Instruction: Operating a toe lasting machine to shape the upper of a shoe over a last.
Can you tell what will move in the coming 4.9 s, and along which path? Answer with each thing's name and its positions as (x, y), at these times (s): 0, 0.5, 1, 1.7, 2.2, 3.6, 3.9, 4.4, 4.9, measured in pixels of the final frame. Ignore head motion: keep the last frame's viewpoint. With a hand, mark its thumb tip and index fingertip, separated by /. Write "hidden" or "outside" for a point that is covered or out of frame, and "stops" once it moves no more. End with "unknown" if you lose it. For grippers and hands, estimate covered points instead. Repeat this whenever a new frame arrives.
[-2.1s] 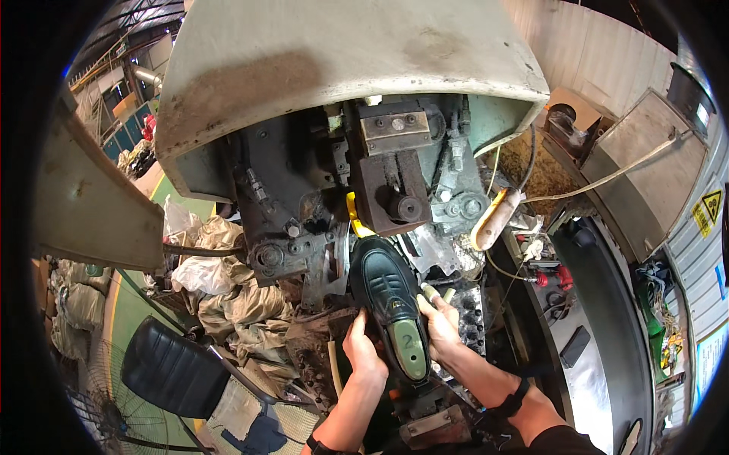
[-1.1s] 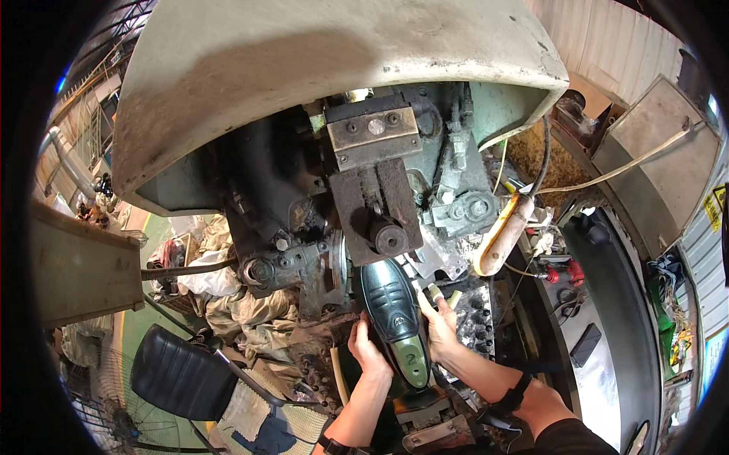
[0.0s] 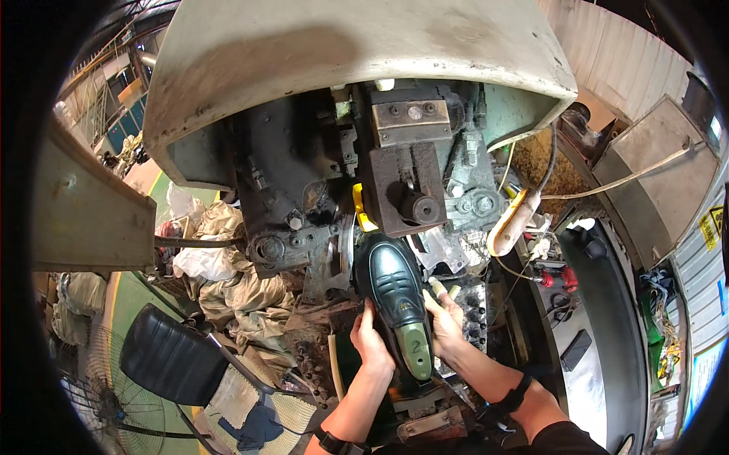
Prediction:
left hand: (366, 301)/(378, 305) (364, 299)/(376, 303) (362, 299)/(373, 305) (364, 310)/(387, 298) (364, 309)/(384, 297) (422, 331)/(368, 305) stops
right hand: (425, 292)/(431, 281) (422, 291)/(429, 279) (427, 282)/(425, 281) (428, 296)/(400, 302) (431, 300)/(408, 300) (446, 337)/(449, 335) stops

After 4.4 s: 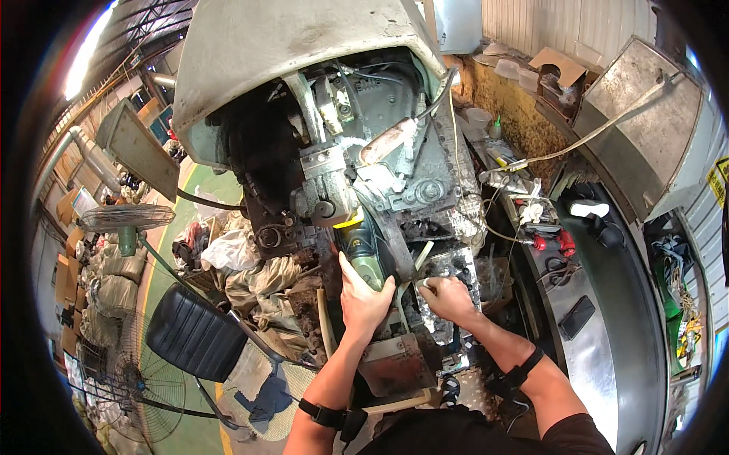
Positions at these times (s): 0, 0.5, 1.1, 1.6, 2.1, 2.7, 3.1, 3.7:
black loafer on green last marked 2: (363, 251) (364, 252) (363, 252) (363, 252) (364, 257) (375, 294) (465, 357) (596, 378)
left hand: (389, 280)/(340, 254) (390, 280)/(340, 254) (391, 280)/(341, 253) (392, 279)/(342, 254) (361, 264)/(348, 254) (331, 280)/(324, 259) (470, 338)/(466, 301) (572, 344)/(569, 344)
right hand: (422, 289)/(426, 288) (424, 288)/(428, 289) (426, 287)/(430, 287) (426, 286)/(431, 287) (388, 291)/(422, 241) (394, 354)/(421, 287) (459, 409)/(506, 370) (611, 401)/(609, 394)

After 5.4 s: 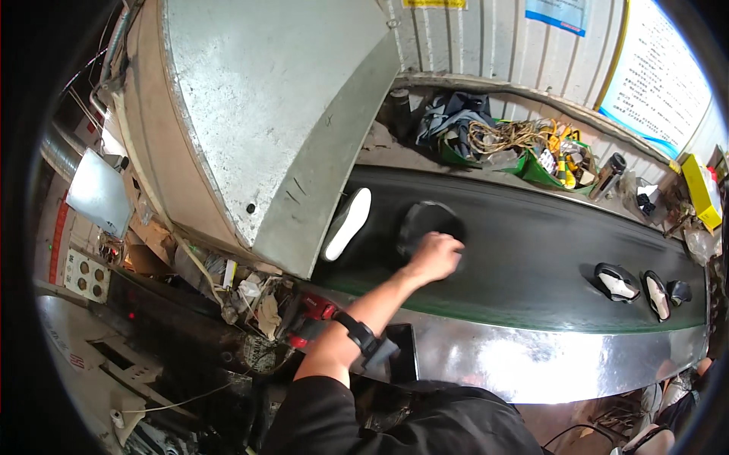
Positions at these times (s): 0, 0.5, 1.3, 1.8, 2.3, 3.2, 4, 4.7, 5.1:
black leather shoe upper: (431, 231) (507, 284) (507, 284) (531, 299) (477, 372) (478, 379) outside outside outside
green shoe last with white insole: (346, 224) (349, 221) (449, 321) (470, 359) (469, 362) (500, 399) outside outside outside
left hand: (456, 257)/(454, 248) (344, 253)/(325, 238) (455, 359)/(467, 348) (500, 405)/(507, 396) (457, 329)/(466, 334) (468, 342)/(446, 339) outside outside outside

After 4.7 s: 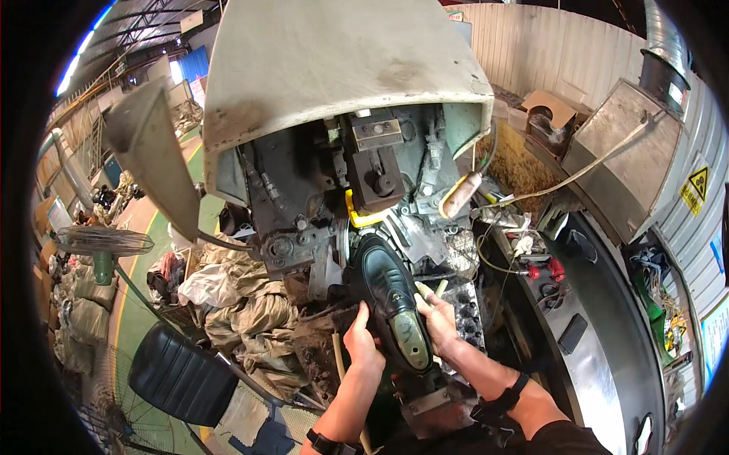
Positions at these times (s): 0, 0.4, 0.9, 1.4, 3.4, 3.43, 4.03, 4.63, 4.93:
black leather shoe upper: (387, 290) (383, 284) (384, 289) (384, 293) (380, 276) (380, 274) (376, 281) stops
green shoe last with white insole: (408, 336) (404, 331) (405, 336) (406, 337) (403, 320) (400, 313) (392, 308) stops
left hand: (362, 302)/(373, 304) (360, 295)/(371, 297) (361, 303)/(371, 298) (359, 299)/(371, 297) (400, 302)/(362, 293) (409, 305)/(365, 292) (414, 311)/(368, 292) unknown
right hand: (415, 295)/(412, 284) (411, 289)/(412, 278) (413, 289)/(413, 278) (411, 285)/(411, 281) (445, 336)/(444, 325) (445, 334)/(444, 324) (441, 331)/(441, 326) stops

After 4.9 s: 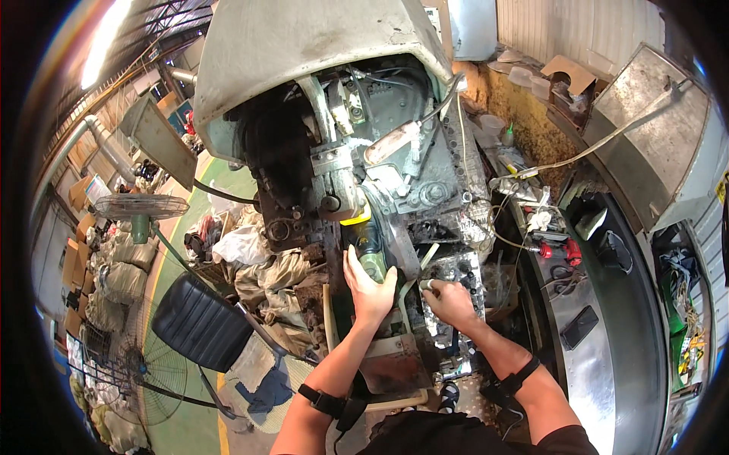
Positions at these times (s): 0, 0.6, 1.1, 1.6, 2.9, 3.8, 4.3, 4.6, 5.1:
black leather shoe upper: (364, 237) (364, 238) (363, 239) hidden (406, 345) (591, 399) (621, 440) (628, 447) (628, 447)
green shoe last with white insole: (372, 265) (373, 265) (373, 266) hidden (431, 398) (606, 413) (623, 440) (628, 449) (628, 449)
black leather shoe upper: (615, 251) (615, 251) (615, 251) (615, 251) (615, 251) (615, 251) (615, 251) (615, 251) (597, 392)
right hand: (426, 292)/(429, 287) (428, 291)/(429, 285) (430, 290)/(431, 285) (431, 289)/(433, 286) (423, 405)/(450, 355) (602, 420)/(608, 414) outside (614, 416)/(608, 416) (614, 411)/(609, 411)

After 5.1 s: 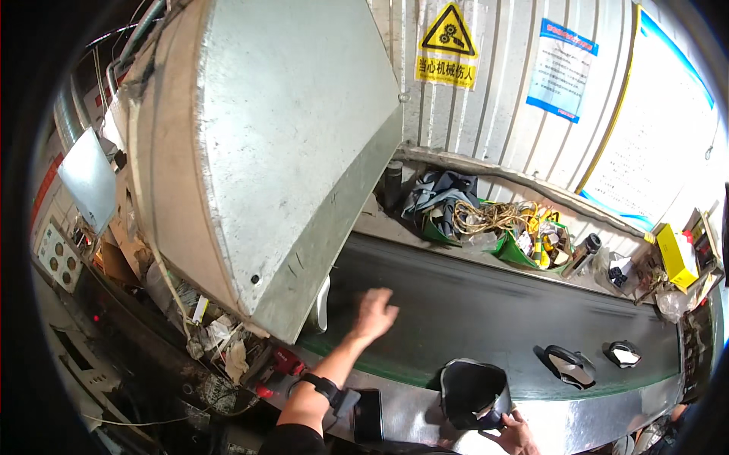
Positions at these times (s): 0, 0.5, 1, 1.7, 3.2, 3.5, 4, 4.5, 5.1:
black leather shoe upper: (475, 395) (496, 404) (498, 379) (433, 411) outside outside outside outside outside
green shoe last with white insole: (320, 305) (357, 315) (451, 417) (456, 444) outside hidden outside stops
left hand: (397, 313)/(388, 296) (350, 342)/(355, 321) outside/(475, 454) (424, 377)/(416, 377) outside unknown
right hand: (508, 413)/(507, 401) (528, 420)/(518, 412) (537, 412)/(523, 404) outside/(465, 441) outside outside outside outside outside

